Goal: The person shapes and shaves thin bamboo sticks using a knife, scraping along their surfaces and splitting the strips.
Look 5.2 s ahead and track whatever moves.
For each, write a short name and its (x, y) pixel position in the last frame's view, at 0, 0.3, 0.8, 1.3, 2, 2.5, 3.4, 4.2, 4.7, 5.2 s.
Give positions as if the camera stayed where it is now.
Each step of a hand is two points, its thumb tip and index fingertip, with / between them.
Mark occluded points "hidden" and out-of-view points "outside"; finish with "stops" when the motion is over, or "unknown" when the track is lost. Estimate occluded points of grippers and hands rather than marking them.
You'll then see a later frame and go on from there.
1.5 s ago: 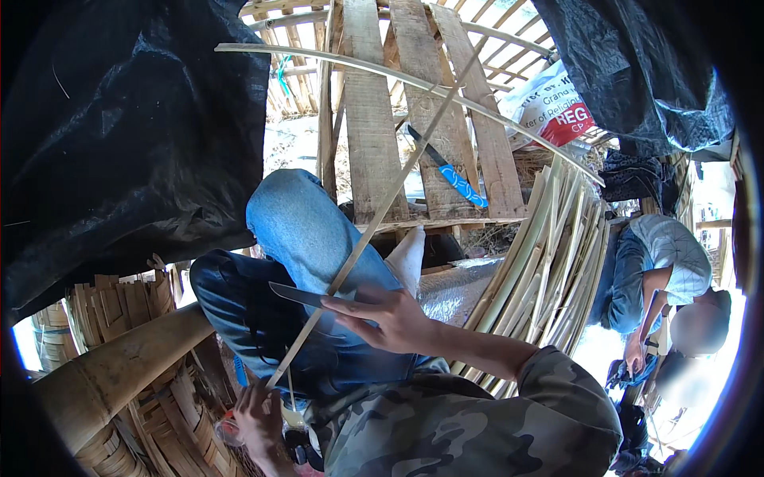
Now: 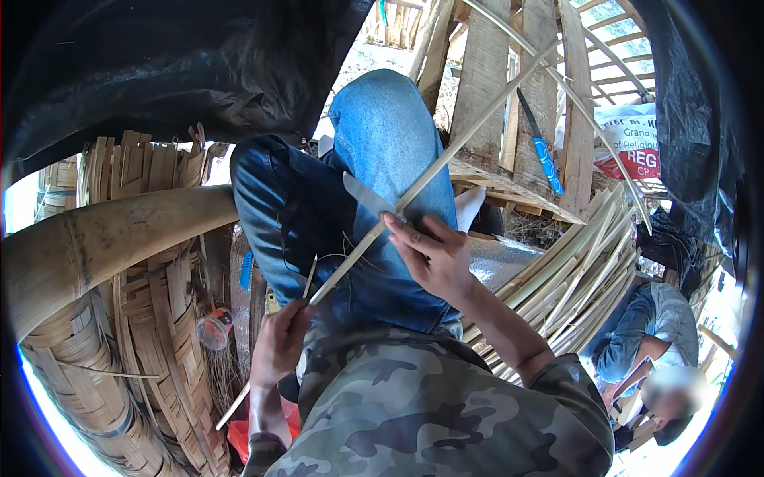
green-handled knife: (384, 209) (386, 233) (397, 214) (382, 219) (415, 195) (392, 216) (416, 186) (390, 211) (381, 218) (408, 185)
thin bamboo strip: (382, 224) (402, 198) (404, 192) (374, 217) (335, 276) (374, 224) (327, 276) (366, 223) (376, 209) (307, 285)
left hand: (310, 310)/(314, 307) (353, 256)/(356, 258) (347, 250)/(349, 256) (305, 305)/(306, 310) (238, 400)/(246, 412) (326, 289)/(329, 294) (225, 396)/(231, 400) (322, 290)/(325, 286) (341, 269)/(337, 257) (222, 406)/(227, 405)
right hand: (393, 240)/(384, 216) (392, 253)/(404, 223) (398, 243)/(415, 222) (389, 243)/(414, 244) (407, 218)/(425, 230) (393, 238)/(417, 244) (417, 207)/(428, 220) (393, 235)/(414, 240) (390, 237)/(410, 240) (408, 216)/(422, 222)

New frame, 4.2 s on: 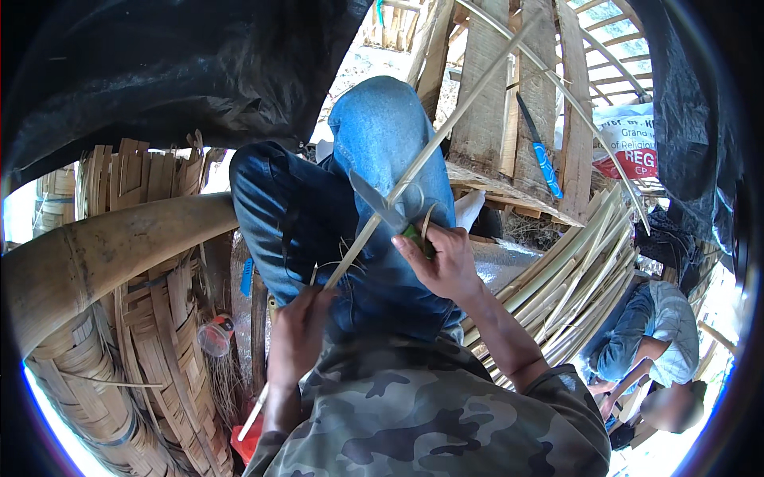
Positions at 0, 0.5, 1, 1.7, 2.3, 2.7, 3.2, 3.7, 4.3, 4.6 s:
green-handled knife: (393, 217) (384, 224) (410, 191) (413, 202) (477, 156) (412, 187) (438, 179) (488, 132) (418, 191) (445, 180)
thin bamboo strip: (369, 229) (378, 216) (309, 291) (334, 271) (272, 338) (287, 335) (353, 234) (364, 218) (381, 218) (387, 218)
left hand: (325, 297)/(328, 293) (345, 276)/(340, 265) (226, 413)/(231, 412) (295, 324)/(292, 342) (335, 268)/(338, 265) (342, 270)/(339, 268) (326, 272)/(321, 276) (320, 276)/(309, 295) (341, 268)/(329, 283) (348, 263)/(335, 280)
right hand: (396, 241)/(417, 246) (394, 244)/(413, 246) (411, 222)/(425, 227) (412, 231)/(427, 230) (462, 172)/(462, 160) (434, 209)/(441, 204) (434, 195)/(457, 217) (443, 191)/(464, 204) (459, 172)/(470, 189) (461, 171)/(474, 187)

